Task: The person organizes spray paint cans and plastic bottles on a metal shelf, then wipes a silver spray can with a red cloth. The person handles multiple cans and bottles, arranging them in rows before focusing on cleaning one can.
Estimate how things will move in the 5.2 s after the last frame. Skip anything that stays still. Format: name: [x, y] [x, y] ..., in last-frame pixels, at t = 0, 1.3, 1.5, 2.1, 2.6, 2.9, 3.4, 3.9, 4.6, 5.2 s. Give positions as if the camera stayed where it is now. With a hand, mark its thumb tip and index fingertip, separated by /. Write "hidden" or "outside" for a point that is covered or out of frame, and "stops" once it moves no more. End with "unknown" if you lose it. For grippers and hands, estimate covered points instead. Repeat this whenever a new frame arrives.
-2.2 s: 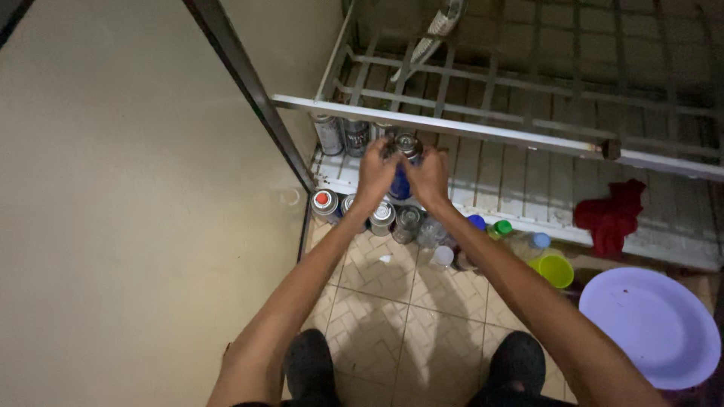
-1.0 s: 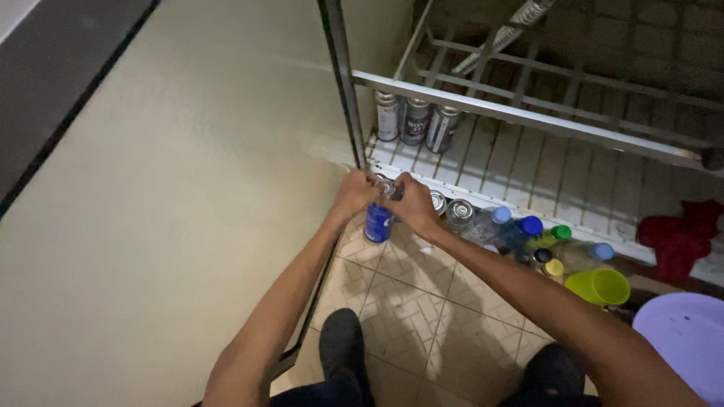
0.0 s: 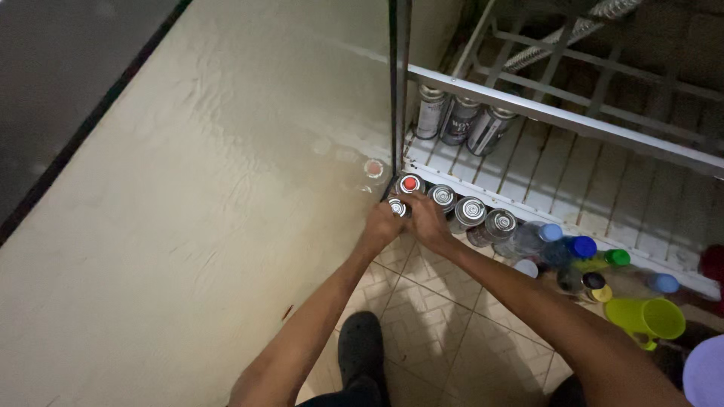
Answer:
black and white spray can: [489, 131] [489, 131] [489, 131] [492, 146] [497, 147] [508, 153] [490, 193] [436, 246] [428, 240] [429, 229]
left hand: [407, 220]/[399, 215] [440, 183]/[428, 177] [463, 177]/[452, 161] [494, 150]/[490, 143] [505, 144]/[501, 124] [513, 142]/[509, 129] [496, 171]/[491, 167] [433, 215]/[425, 221] [420, 235]/[415, 234] [433, 232]/[421, 225]
right hand: [402, 224]/[397, 197] [449, 193]/[444, 183] [468, 181]/[468, 174] [506, 150]/[509, 163] [509, 149]/[517, 149] [513, 151]/[530, 139] [504, 186]/[525, 167] [440, 249]/[451, 213] [432, 255]/[434, 221] [431, 246]/[432, 215]

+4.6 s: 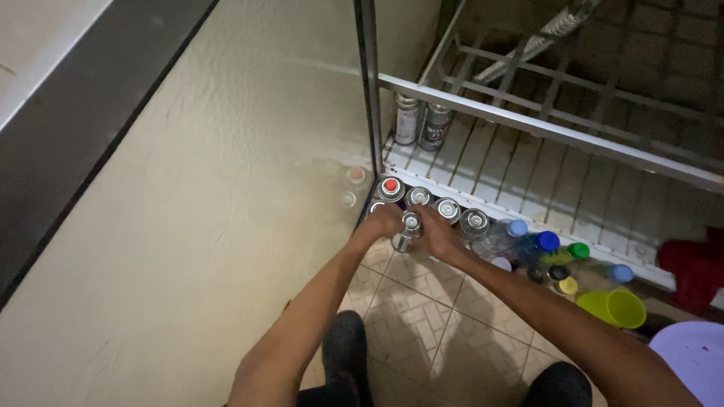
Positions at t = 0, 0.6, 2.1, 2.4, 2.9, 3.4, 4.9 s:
dark spray can with white lettering: [434, 128] [434, 128] [434, 128] [434, 128] [437, 129] [446, 131] [448, 244]
left hand: [400, 226]/[396, 226] [412, 223]/[400, 217] [413, 176]/[408, 161] [427, 153]/[420, 135] [430, 131]/[430, 120] [444, 138]/[440, 117] [445, 226]/[444, 209]
right hand: [410, 242]/[412, 210] [410, 234]/[409, 205] [430, 198]/[430, 193] [445, 161]/[446, 156] [441, 141]/[452, 122] [444, 141]/[454, 137] [443, 240]/[458, 212]

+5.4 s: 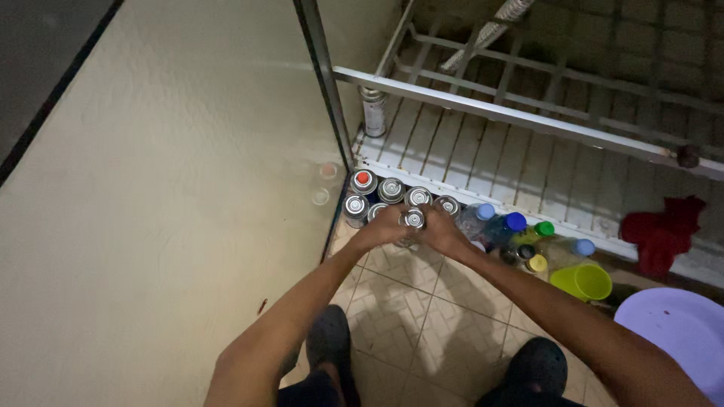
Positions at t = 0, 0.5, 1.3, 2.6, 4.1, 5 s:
silver-white spray can: [374, 113] [374, 113] [374, 113] [378, 116] [437, 163] [445, 230]
left hand: [416, 232]/[416, 215] [415, 238]/[416, 222] [393, 197]/[392, 201] [373, 115]/[360, 100] [435, 171]/[425, 145] [436, 240]/[438, 222]
right hand: [410, 236]/[417, 210] [409, 236]/[409, 218] [415, 201]/[413, 197] [377, 119]/[384, 101] [435, 174]/[453, 134] [442, 243]/[451, 208]

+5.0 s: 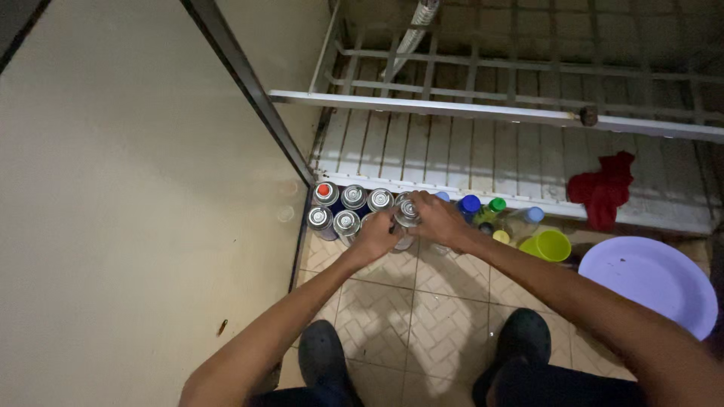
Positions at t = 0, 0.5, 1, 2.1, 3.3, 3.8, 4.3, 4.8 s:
silver-white spray can: [406, 219] [399, 226] [398, 228] [401, 230] [397, 236] stops
left hand: [402, 231]/[401, 215] [400, 240]/[400, 227] [397, 245]/[396, 224] [400, 248]/[400, 229] [449, 234]/[441, 217] [478, 232]/[473, 214] [537, 219]/[535, 205] [563, 205]/[562, 194]
right hand: [409, 233]/[410, 198] [402, 235]/[397, 204] [406, 238]/[401, 210] [404, 245]/[401, 216] [489, 231]/[489, 222] [549, 241]/[549, 231] [570, 238]/[575, 223] [591, 226]/[592, 201]

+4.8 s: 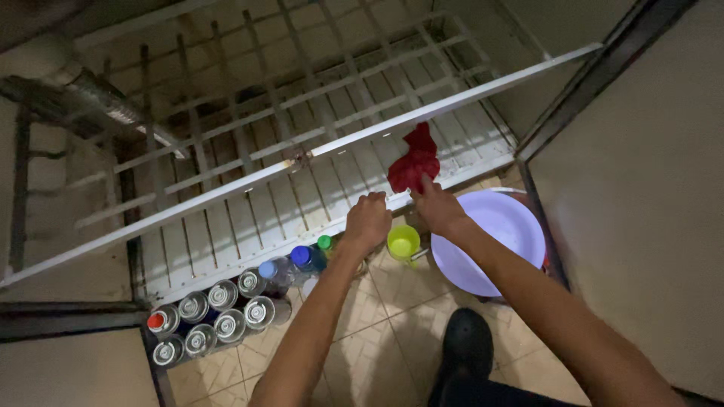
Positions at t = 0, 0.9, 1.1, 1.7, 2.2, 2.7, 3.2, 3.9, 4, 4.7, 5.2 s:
red cloth: [414, 162] [417, 159] [406, 174] [420, 177] [432, 207] [437, 233] [437, 270] [438, 273] [439, 273] [442, 269] [446, 270]
lavender plastic basin: [490, 242] [490, 242] [490, 242] [490, 242] [490, 242] [490, 242] [490, 242] [490, 242] [490, 241] [465, 242] [463, 242]
left hand: [387, 212]/[383, 201] [410, 197]/[397, 165] [406, 192]/[397, 152] [416, 176]/[410, 169] [426, 191]/[403, 155] [415, 226]/[408, 206] [400, 264]/[402, 252] [397, 260]/[398, 255] [398, 258]/[398, 254] [402, 251]/[399, 250] [406, 256]/[402, 254]
right hand: [422, 212]/[413, 190] [417, 174]/[421, 166] [414, 177]/[417, 167] [418, 198]/[434, 154] [449, 204]/[431, 169] [435, 213]/[440, 205] [423, 249]/[424, 225] [424, 256]/[424, 233] [424, 256]/[423, 231] [428, 254]/[428, 233] [431, 253]/[423, 232]

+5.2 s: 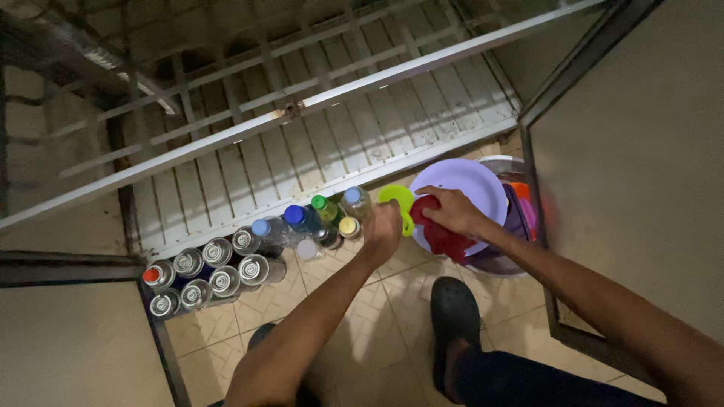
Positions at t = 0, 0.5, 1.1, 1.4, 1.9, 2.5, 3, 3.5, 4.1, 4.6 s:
red cloth: [439, 231] [441, 231] [439, 236] [439, 234] [458, 251] [464, 252] [465, 244] [478, 250] [487, 239] [488, 238]
lime green plastic cup: [396, 202] [396, 209] [392, 213] [391, 208] [391, 215] [393, 216] [410, 216] stops
lavender plastic basin: [458, 205] [458, 199] [457, 201] [457, 198] [457, 199] [458, 196] [457, 195] [454, 200] [459, 191] [460, 189]
left hand: [399, 215]/[396, 213] [398, 219]/[396, 217] [396, 225]/[394, 224] [394, 223]/[393, 223] [391, 223]/[389, 225] [390, 234]/[378, 213] [392, 243]/[377, 206] [395, 243]/[377, 204] [403, 241]/[393, 202] [413, 238]/[400, 199]
right hand: [425, 213]/[418, 192] [424, 218]/[416, 197] [420, 223]/[417, 202] [423, 213]/[424, 201] [440, 224]/[440, 208] [449, 223]/[454, 221] [460, 211]/[470, 187] [474, 217]/[506, 187] [489, 200]/[517, 177] [487, 198]/[509, 184]

